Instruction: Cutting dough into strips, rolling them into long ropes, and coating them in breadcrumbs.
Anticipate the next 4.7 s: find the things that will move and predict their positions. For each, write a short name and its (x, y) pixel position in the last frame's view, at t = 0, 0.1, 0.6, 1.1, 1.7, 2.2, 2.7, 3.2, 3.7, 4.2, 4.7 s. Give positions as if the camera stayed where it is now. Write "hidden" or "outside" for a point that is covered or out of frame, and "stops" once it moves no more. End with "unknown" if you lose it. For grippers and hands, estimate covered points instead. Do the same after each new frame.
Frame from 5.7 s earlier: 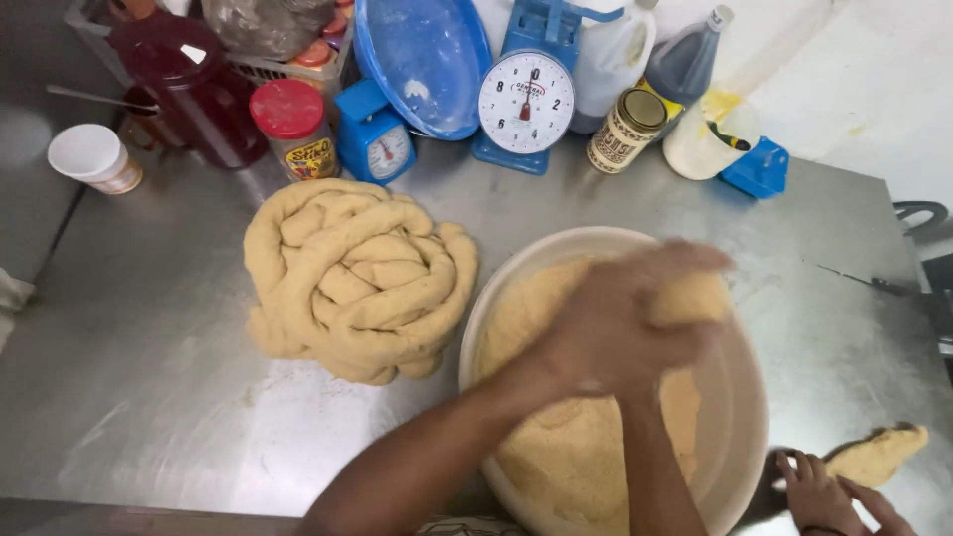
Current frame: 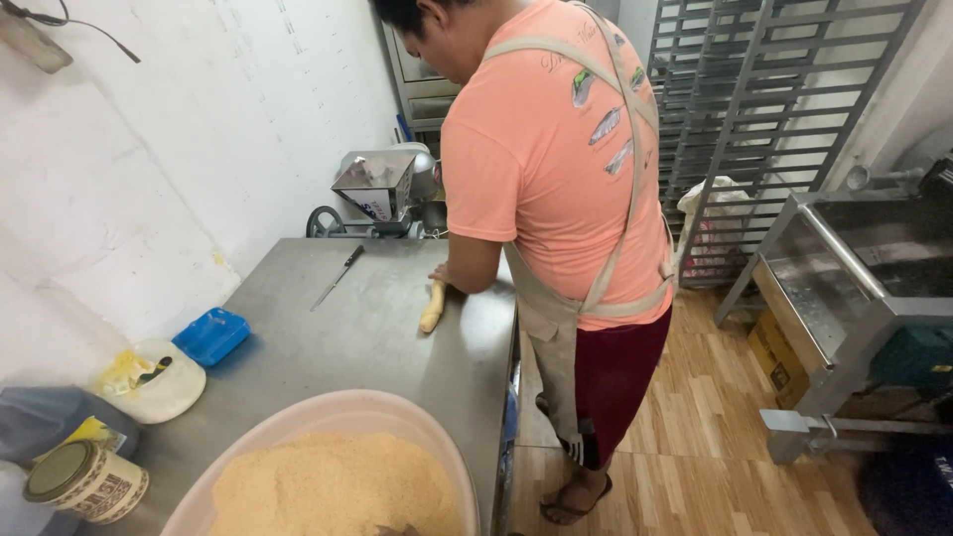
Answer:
short dough rope: (435, 304) (435, 304) (435, 304) (435, 304) (435, 304) (435, 304) (435, 304) outside outside outside outside

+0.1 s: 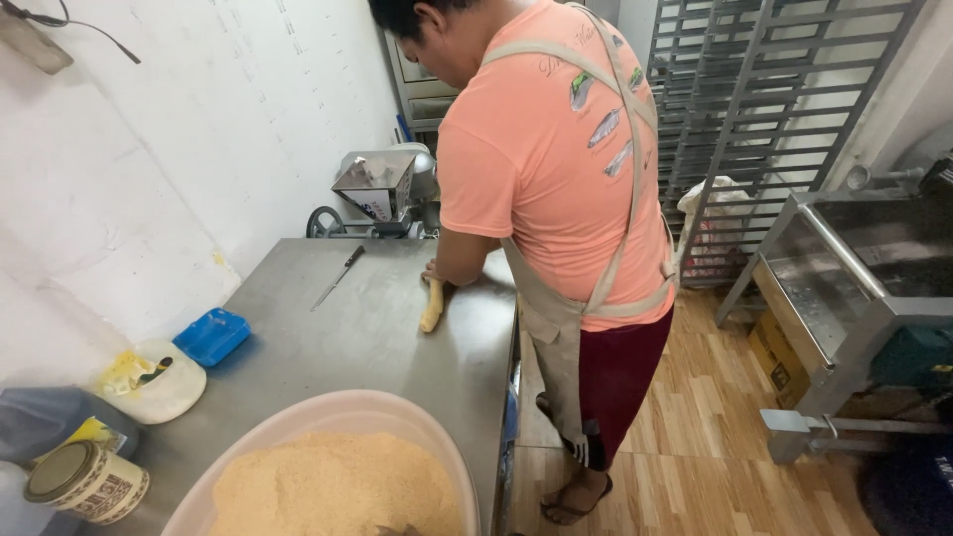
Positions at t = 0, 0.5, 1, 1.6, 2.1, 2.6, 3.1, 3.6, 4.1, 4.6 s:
short dough rope: (433, 302) (433, 302) (433, 302) (433, 302) (433, 302) (433, 302) outside outside outside outside

